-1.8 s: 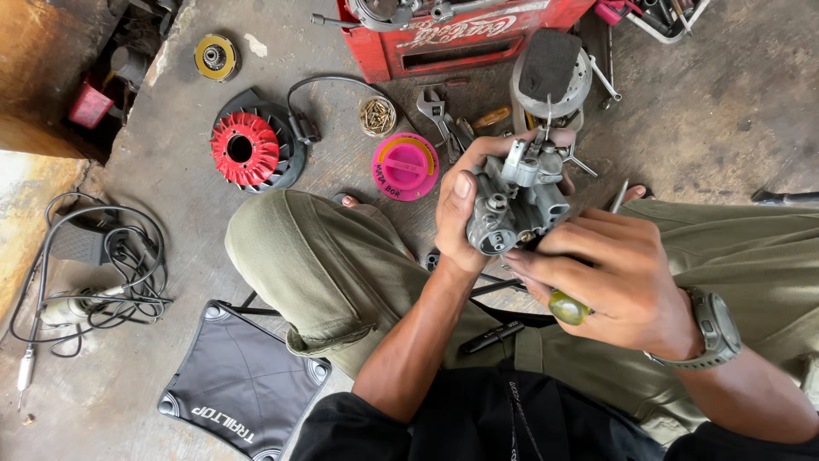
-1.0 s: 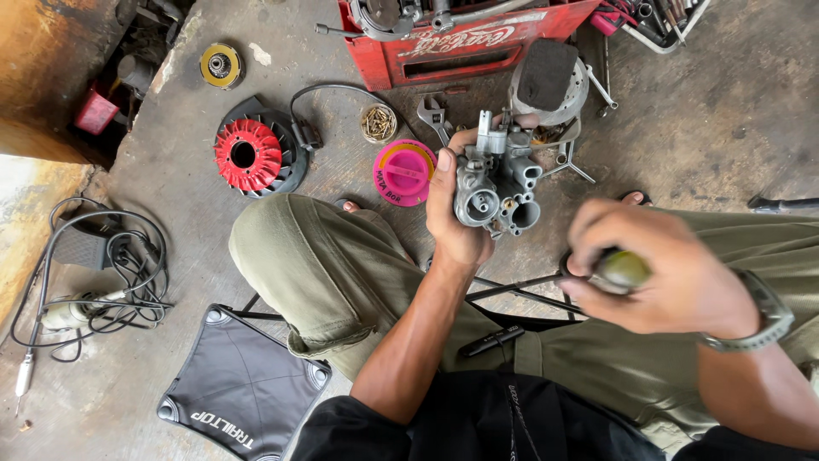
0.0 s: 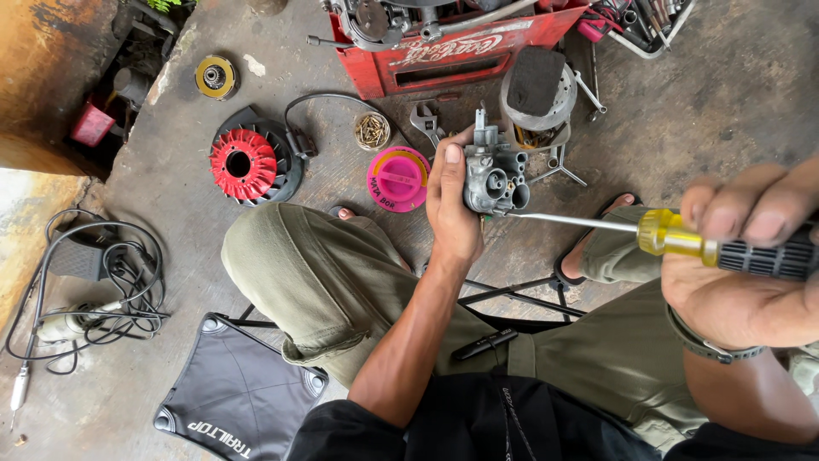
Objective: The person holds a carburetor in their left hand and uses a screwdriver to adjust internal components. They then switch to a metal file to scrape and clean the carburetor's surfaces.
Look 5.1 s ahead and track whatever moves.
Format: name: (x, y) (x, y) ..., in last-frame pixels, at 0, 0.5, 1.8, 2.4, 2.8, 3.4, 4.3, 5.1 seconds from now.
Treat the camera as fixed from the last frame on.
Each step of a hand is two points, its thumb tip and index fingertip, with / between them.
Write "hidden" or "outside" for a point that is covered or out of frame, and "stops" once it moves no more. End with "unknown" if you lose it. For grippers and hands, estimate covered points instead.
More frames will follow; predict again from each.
gray metal carburetor: (494, 175) (464, 162) stops
yellow and black screwdriver: (673, 234) (638, 181) (649, 173) (637, 179) (642, 182) (625, 198) (621, 202) (623, 205)
left hand: (452, 153)/(479, 133) (431, 136)/(447, 151) (432, 134)/(446, 152) (430, 136)/(444, 150) (437, 137)/(447, 131) (430, 136)/(440, 133) (435, 140)/(436, 129) (443, 143)/(442, 132)
right hand: outside/(770, 237) (718, 198)/(786, 139) (735, 191)/(787, 132) (712, 201)/(763, 146) (683, 218)/(737, 145) (649, 234)/(683, 171) (659, 218)/(666, 178) (664, 208)/(661, 187)

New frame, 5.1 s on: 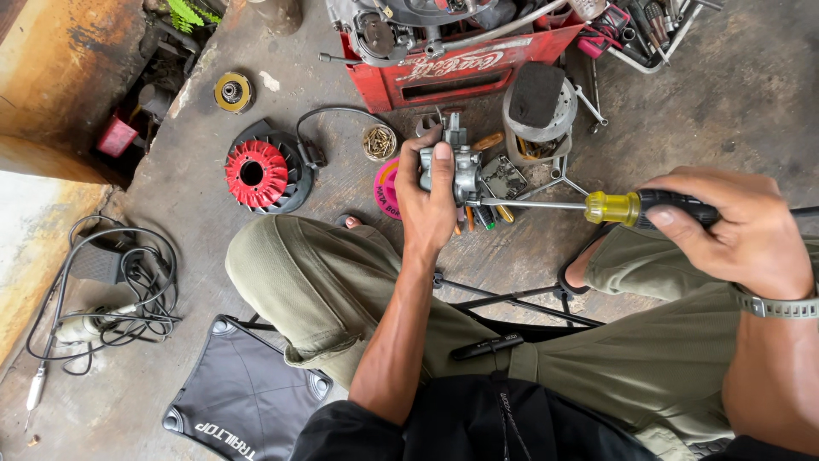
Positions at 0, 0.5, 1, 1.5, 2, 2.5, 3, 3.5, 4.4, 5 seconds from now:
gray metal carburetor: (461, 168) (447, 161) (458, 151) stops
yellow and black screwdriver: (613, 207) (587, 212) (548, 217) (540, 212) (543, 209) (545, 209) stops
left hand: (441, 149)/(442, 139) (426, 142)/(430, 130) (436, 131)/(451, 122) (436, 131)/(455, 126) (437, 129)/(456, 122) (440, 130)/(457, 132) (437, 129)/(455, 127) stops
right hand: (651, 210)/(648, 190) (596, 239)/(610, 197) (565, 251)/(572, 223) (558, 240)/(556, 216) (561, 239)/(562, 212) (560, 240)/(566, 208) (563, 235)/(586, 183) (564, 234)/(583, 207) (558, 241)/(579, 211) (562, 234)/(577, 209)

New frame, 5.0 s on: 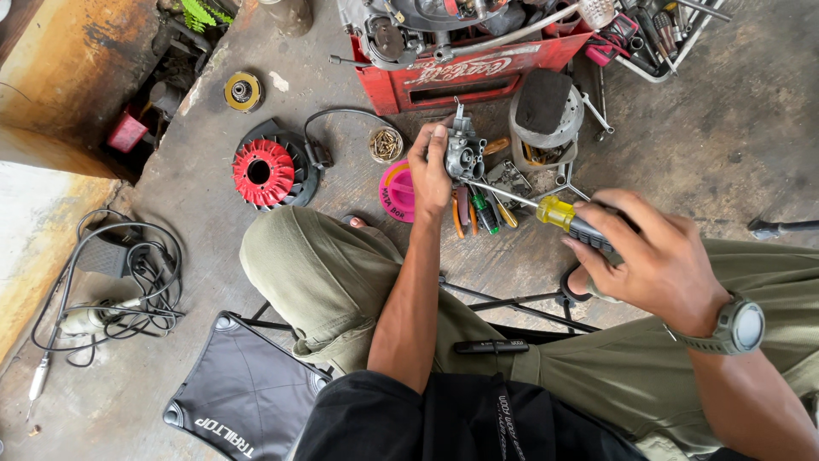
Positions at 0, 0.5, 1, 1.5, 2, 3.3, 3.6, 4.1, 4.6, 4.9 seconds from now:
yellow and black screwdriver: (557, 213) (560, 214) (564, 208) (563, 213) (566, 206) (570, 211) (571, 210) (568, 211) (568, 214) (574, 210)
right hand: (567, 238)/(582, 214) (569, 236)/(587, 207) (574, 234)/(592, 204) (574, 231)/(593, 205) (583, 232)/(597, 198) (583, 229)/(600, 206) (579, 239)/(599, 194) (581, 242)/(593, 205) (581, 235)/(598, 204) (592, 225)/(605, 199)

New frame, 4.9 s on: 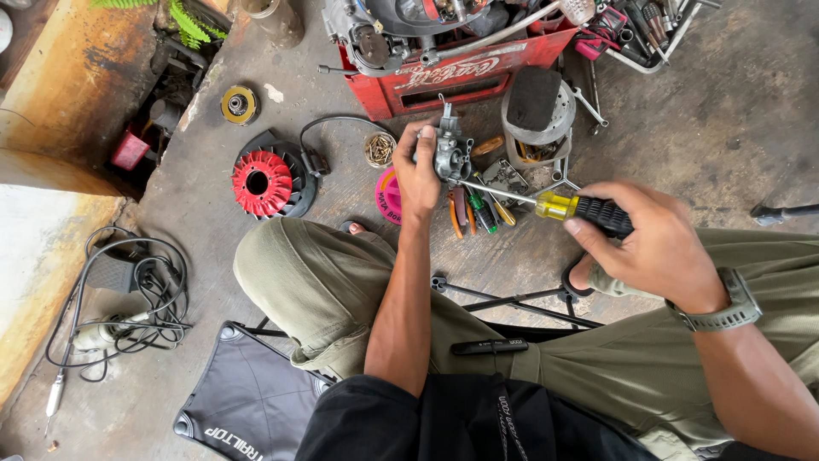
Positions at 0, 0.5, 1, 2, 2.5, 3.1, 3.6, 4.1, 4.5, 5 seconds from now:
left hand: (429, 130)/(440, 122) (425, 128)/(440, 130) (432, 131)/(443, 126) (431, 131)/(441, 125) (427, 127)/(439, 118) (423, 128)/(435, 115) (421, 127)/(434, 114) (423, 127)/(437, 115) (421, 127)/(431, 114) (418, 128)/(420, 116)
right hand: (574, 221)/(586, 195) (557, 243)/(567, 205) (567, 224)/(578, 202) (564, 233)/(579, 200) (568, 234)/(578, 196) (563, 230)/(575, 200) (559, 231)/(576, 203) (563, 231)/(581, 207) (554, 236)/(574, 209) (546, 239)/(562, 217)

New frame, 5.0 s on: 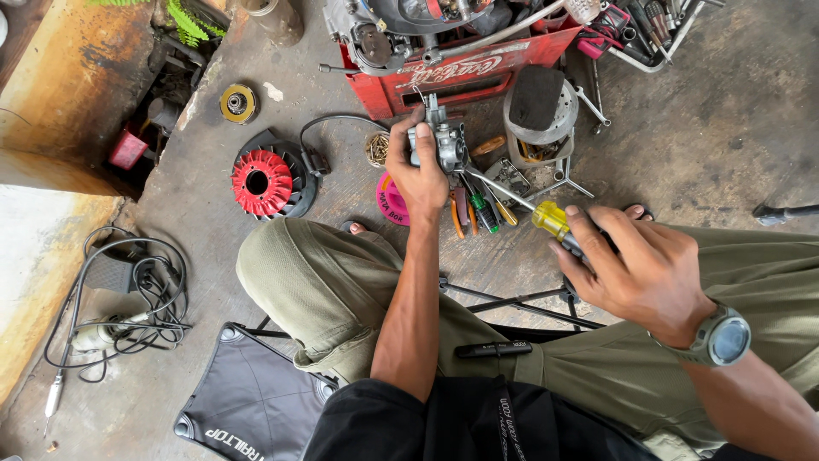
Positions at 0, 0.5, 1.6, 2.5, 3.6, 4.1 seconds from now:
gray metal carburetor: (445, 141) (446, 141) (459, 149) (457, 150) (465, 151) (469, 155)
yellow and black screwdriver: (552, 219) (554, 221) (569, 219) (569, 212) (602, 184) (602, 184)
left hand: (421, 129)/(423, 116) (417, 127)/(424, 114) (437, 130)/(447, 119) (436, 128)/(446, 120) (445, 127)/(457, 118) (453, 129)/(466, 121)
right hand: (553, 242)/(570, 220) (558, 242)/(579, 221) (575, 236)/(589, 209) (582, 232)/(587, 202) (616, 203)/(631, 188) (614, 197)/(625, 194)

